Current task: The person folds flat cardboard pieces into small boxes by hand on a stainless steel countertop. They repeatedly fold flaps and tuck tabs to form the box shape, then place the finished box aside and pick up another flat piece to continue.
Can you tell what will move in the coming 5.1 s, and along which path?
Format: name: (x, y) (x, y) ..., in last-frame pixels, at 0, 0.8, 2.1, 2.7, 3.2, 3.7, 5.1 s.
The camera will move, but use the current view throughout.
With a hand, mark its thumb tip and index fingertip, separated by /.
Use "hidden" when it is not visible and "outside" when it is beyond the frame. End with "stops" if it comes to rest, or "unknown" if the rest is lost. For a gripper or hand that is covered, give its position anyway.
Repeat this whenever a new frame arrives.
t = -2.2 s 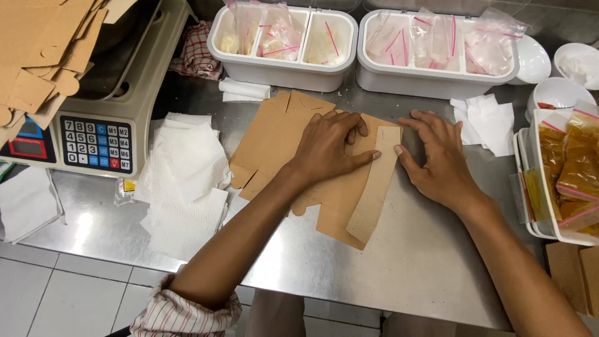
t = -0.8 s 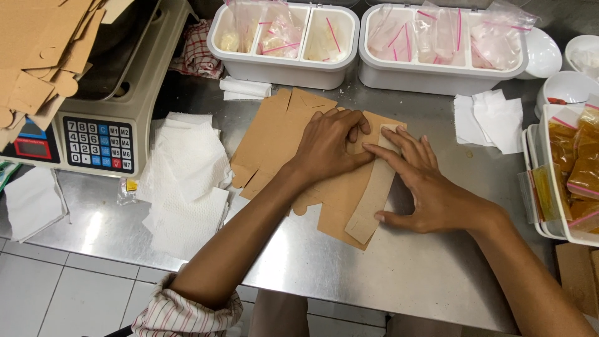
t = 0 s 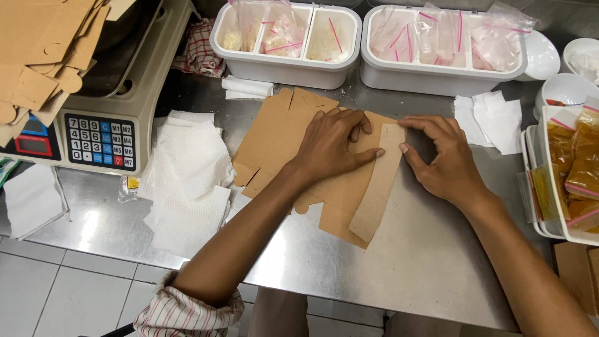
brown cardboard box blank: (318, 162) (318, 161) (319, 161) (318, 161) (318, 161) (318, 161) (347, 173)
left hand: (375, 156)/(367, 134) (377, 155)/(368, 134) (375, 149)/(367, 136) (382, 153)/(365, 135) (375, 155)/(367, 134) (371, 148)/(367, 134) (376, 120)/(370, 115)
right hand: (404, 147)/(400, 123) (391, 185)/(380, 128) (382, 206)/(364, 137) (391, 180)/(384, 124) (402, 159)/(400, 111) (383, 157)/(401, 162) (451, 199)/(437, 215)

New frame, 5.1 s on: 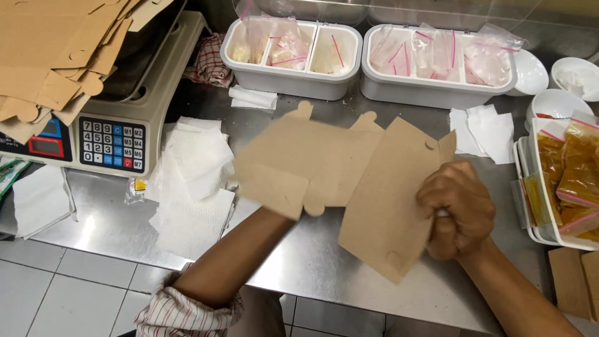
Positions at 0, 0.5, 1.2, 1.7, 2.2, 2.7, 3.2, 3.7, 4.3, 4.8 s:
brown cardboard box blank: (344, 178) (347, 156) (347, 181) (335, 186) (321, 184) (322, 185) (322, 184) stops
left hand: (371, 128)/(366, 124) (313, 63)/(328, 70) (404, 228)/(408, 165) (383, 237)/(392, 149) (392, 219)/(374, 139) (386, 226)/(374, 140) (387, 228)/(374, 141) (387, 227)/(374, 141) (387, 228)/(375, 141) (380, 230)/(364, 130)
right hand: (441, 202)/(428, 218) (399, 220)/(394, 231) (461, 151)/(431, 170) (428, 156)/(421, 184) (401, 209)/(380, 199) (406, 227)/(378, 198) (402, 227)/(377, 198) (398, 213)/(376, 196) (401, 218)/(377, 196) (403, 226)/(378, 179)

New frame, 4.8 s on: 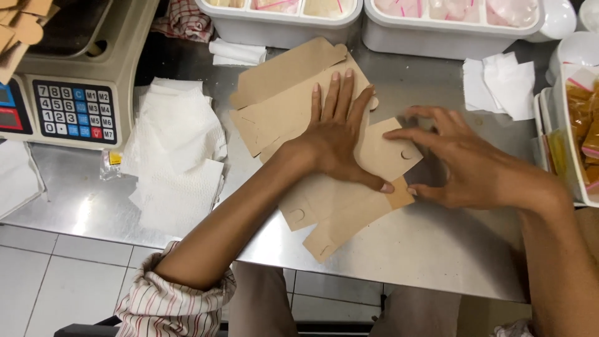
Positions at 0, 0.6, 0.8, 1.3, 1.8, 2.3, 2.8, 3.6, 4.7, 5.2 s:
left hand: (390, 196)/(370, 85) (377, 201)/(377, 89) (375, 201)/(384, 93) stops
right hand: (413, 191)/(386, 141) (399, 198)/(364, 149) (396, 207)/(366, 151) (390, 196)/(365, 153) (390, 209)/(364, 154) (390, 212)/(366, 154) (393, 184)/(364, 153) (392, 212)/(366, 155) (395, 203)/(367, 154) (390, 199)/(366, 154)

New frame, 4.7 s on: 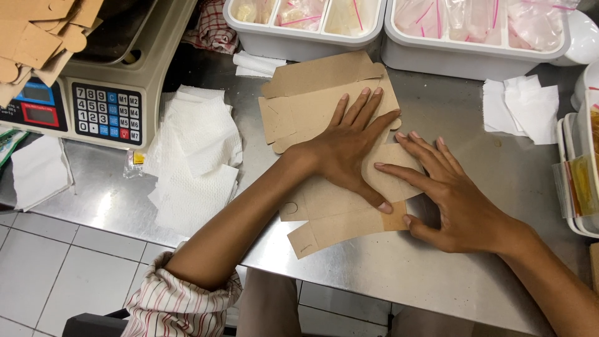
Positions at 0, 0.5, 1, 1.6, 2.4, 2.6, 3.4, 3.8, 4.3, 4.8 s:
left hand: (385, 216)/(399, 110) (385, 217)/(399, 111) (389, 215)/(400, 110) (383, 215)/(394, 108) (375, 187)/(392, 104) (346, 184)/(372, 99) (310, 227)/(361, 130) (313, 240)/(373, 136) (312, 248)/(371, 137) (308, 230)/(357, 123)
right hand: (405, 219)/(379, 167) (400, 214)/(378, 168) (401, 197)/(387, 161) (300, 261)/(274, 242) (322, 240)/(322, 230) (332, 235)/(322, 230) (341, 228)/(325, 232) stops

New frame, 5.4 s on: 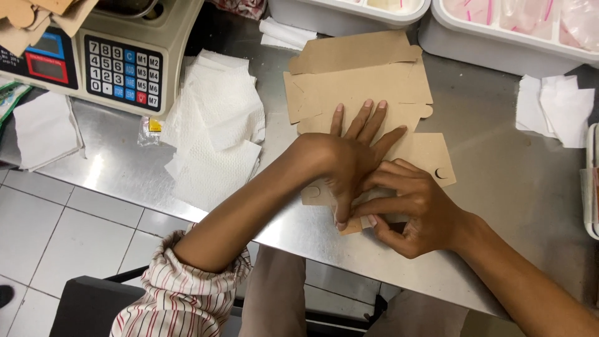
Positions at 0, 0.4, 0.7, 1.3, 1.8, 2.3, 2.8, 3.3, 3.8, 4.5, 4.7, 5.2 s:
left hand: (331, 230)/(403, 128) (332, 215)/(400, 127) (330, 208)/(399, 126) (334, 235)/(405, 131) (332, 209)/(402, 126) (332, 217)/(402, 128) (334, 235)/(403, 131) (333, 221)/(401, 130) (332, 226)/(402, 129) (333, 237)/(403, 129) (331, 231)/(402, 131) (329, 206)/(398, 127)

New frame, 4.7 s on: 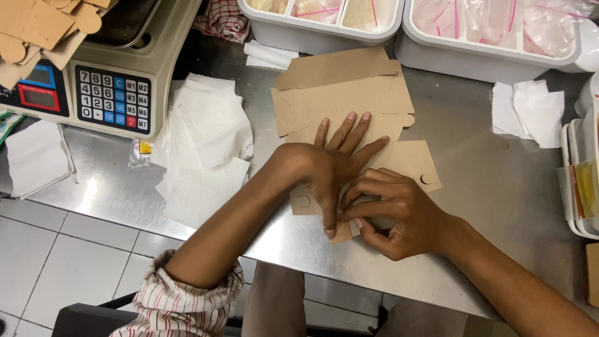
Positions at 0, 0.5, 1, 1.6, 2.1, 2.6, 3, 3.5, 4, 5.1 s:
left hand: (321, 242)/(385, 140) (319, 217)/(380, 136) (322, 232)/(383, 139) (326, 245)/(385, 138) (323, 237)/(384, 137) (322, 226)/(355, 195) (327, 222)/(339, 217) (324, 218)/(326, 206) (348, 204)/(319, 197) (345, 241)/(367, 237)
right hand: (354, 218)/(338, 223) (355, 219)/(343, 223) (353, 220)/(341, 223) (355, 217)/(342, 224) (357, 218)/(344, 217) (444, 205)/(411, 208) (444, 211)/(425, 209) (438, 198)/(435, 196) (441, 184)/(459, 193) (432, 186)/(471, 188)

